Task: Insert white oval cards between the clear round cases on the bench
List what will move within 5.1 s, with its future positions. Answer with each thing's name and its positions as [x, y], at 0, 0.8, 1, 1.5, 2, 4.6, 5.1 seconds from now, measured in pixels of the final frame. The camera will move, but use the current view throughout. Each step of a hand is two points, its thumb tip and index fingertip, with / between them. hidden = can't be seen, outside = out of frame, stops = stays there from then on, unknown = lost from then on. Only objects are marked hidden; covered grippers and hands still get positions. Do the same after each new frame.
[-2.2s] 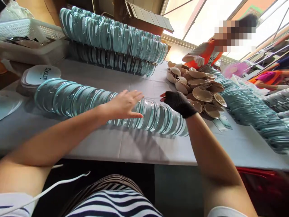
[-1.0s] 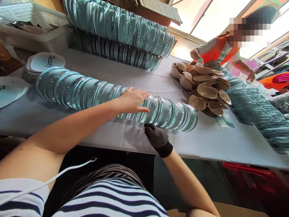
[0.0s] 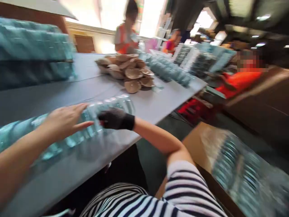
row of clear round cases: [45, 137] outside outside outside outside [56, 129] [56, 129]
left hand: [90, 120]/[88, 105] [105, 116]/[101, 100] [105, 116]/[101, 101] [105, 116]/[101, 101] [117, 113]/[112, 95] unknown
right hand: [100, 129]/[101, 128] [107, 98]/[102, 99] [107, 98]/[103, 99] [115, 112]/[114, 113] [122, 97]/[120, 95] unknown

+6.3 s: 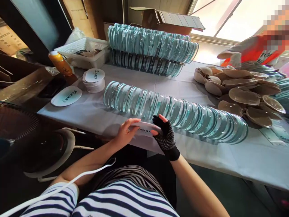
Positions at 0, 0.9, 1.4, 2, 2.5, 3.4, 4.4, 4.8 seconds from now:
stack of white oval cards: [145, 128] [152, 120] [157, 125] [159, 122] [182, 114] [258, 106] [258, 104] [242, 102]
white oval card: hidden hidden hidden hidden [229, 127] [237, 137] hidden hidden
left hand: [139, 127]/[141, 122] [142, 125]/[144, 125] [149, 130]/[153, 129] [154, 124]/[153, 121] [181, 118]/[176, 112] [256, 110]/[248, 106] [261, 110]/[253, 106] [244, 109]/[235, 108]
right hand: [150, 131]/[157, 116] [161, 126]/[158, 126] [168, 134]/[161, 130] [177, 124]/[176, 114] [235, 142]/[228, 142] [243, 139]/[245, 138] [281, 128]/outside outside

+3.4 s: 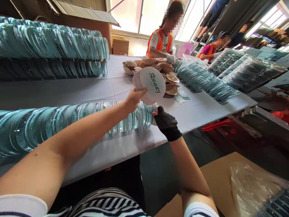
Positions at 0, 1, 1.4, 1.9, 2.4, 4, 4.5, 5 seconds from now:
stack of white oval cards: [150, 85] [148, 83] [133, 86] [133, 87] [132, 86] [115, 86] [115, 86] [115, 91]
white oval card: hidden hidden [169, 95] [146, 119] hidden hidden hidden hidden
left hand: [149, 88]/[147, 86] [146, 89]/[145, 86] [135, 93]/[135, 92] [133, 90]/[132, 87] [132, 89]/[131, 86] [115, 90]/[115, 87] [116, 90]/[116, 89] [113, 97]/[117, 96]
right hand: [156, 113]/[159, 110] [164, 96]/[170, 88] [167, 108]/[170, 109] [148, 121]/[152, 120] [143, 118]/[144, 119] [134, 121]/[137, 120] [129, 124]/[128, 124] unknown

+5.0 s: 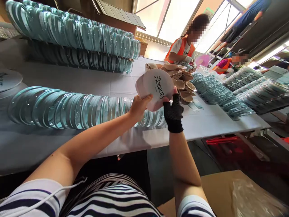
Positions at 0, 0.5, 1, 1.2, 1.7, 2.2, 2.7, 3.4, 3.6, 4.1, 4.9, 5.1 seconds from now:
stack of white oval cards: [154, 89] [135, 79] [140, 83] [145, 83] [146, 83] [133, 66] [1, 95] [116, 106] [118, 92] [138, 80] [136, 81] [135, 80]
row of clear round cases: [95, 112] [95, 112] [95, 112] [95, 112] [95, 112] [112, 116] [119, 109] [111, 104] stops
white oval card: hidden [158, 130] [150, 118] [155, 111] hidden hidden hidden hidden hidden hidden hidden hidden
white oval card: hidden hidden hidden hidden hidden hidden hidden hidden [177, 95] [148, 119] hidden hidden
left hand: [154, 93]/[153, 93] [135, 82]/[134, 79] [141, 86]/[142, 87] [147, 88]/[147, 89] [146, 87]/[146, 87] [126, 73]/[124, 66] [21, 104]/[7, 93] [117, 111]/[118, 109] [116, 97]/[115, 93] [136, 82]/[132, 77] [134, 83]/[131, 78] [135, 83]/[133, 80]

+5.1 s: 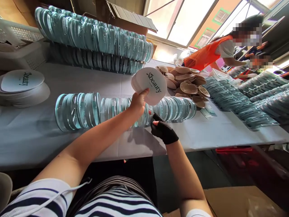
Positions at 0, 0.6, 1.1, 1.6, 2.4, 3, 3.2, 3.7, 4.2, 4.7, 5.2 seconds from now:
stack of white oval cards: [149, 85] [149, 88] [130, 81] [132, 82] [138, 82] [118, 77] [117, 78] [118, 79] [121, 79] [112, 75] [110, 78]
row of clear round cases: [124, 107] [124, 107] [124, 107] [124, 107] [124, 107] [124, 107] [137, 107] [134, 107] [129, 114] [129, 114] [133, 108]
white oval card: hidden hidden [148, 124] [141, 112] hidden hidden hidden hidden hidden hidden hidden
white oval card: hidden hidden hidden hidden hidden [139, 129] [132, 112] hidden hidden hidden hidden
white oval card: hidden hidden hidden hidden hidden hidden hidden hidden hidden [157, 88] [122, 118]
left hand: [149, 88]/[147, 85] [150, 94]/[149, 94] [130, 84]/[126, 78] [132, 86]/[129, 79] [138, 87]/[136, 87] [117, 79]/[113, 72] [117, 81]/[113, 73] [118, 82]/[113, 74] [122, 84]/[121, 80] [114, 82]/[114, 78] [110, 82]/[108, 75]
right hand: [153, 122]/[147, 117] [163, 101]/[165, 95] [155, 129]/[155, 124] [145, 115]/[146, 116] [151, 95]/[157, 83] [144, 133]/[144, 125] [135, 119]/[137, 115] [134, 117]/[134, 119] [142, 98]/[145, 93] [152, 105]/[159, 100] [124, 126]/[127, 121]

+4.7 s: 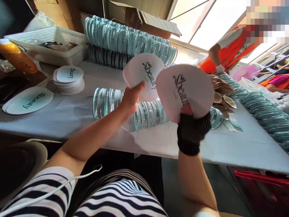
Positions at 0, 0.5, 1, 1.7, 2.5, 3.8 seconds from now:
stack of white oval cards: [144, 77] [140, 79] [139, 81] [140, 80] [142, 84] [113, 81]
row of clear round cases: [154, 113] [155, 109] [153, 110] [154, 106] [146, 111] [146, 111]
white oval card: [185, 93] [143, 116] hidden hidden hidden hidden
left hand: [146, 83]/[143, 79] [140, 83]/[137, 76] [140, 83]/[137, 76] [142, 84]/[140, 80] [145, 90]/[144, 90] [111, 83]/[113, 78]
right hand: [178, 108]/[183, 104] [145, 124]/[147, 119] [147, 122]/[146, 124] [144, 115]/[144, 121] [151, 99]/[153, 85] [140, 123]/[143, 122]

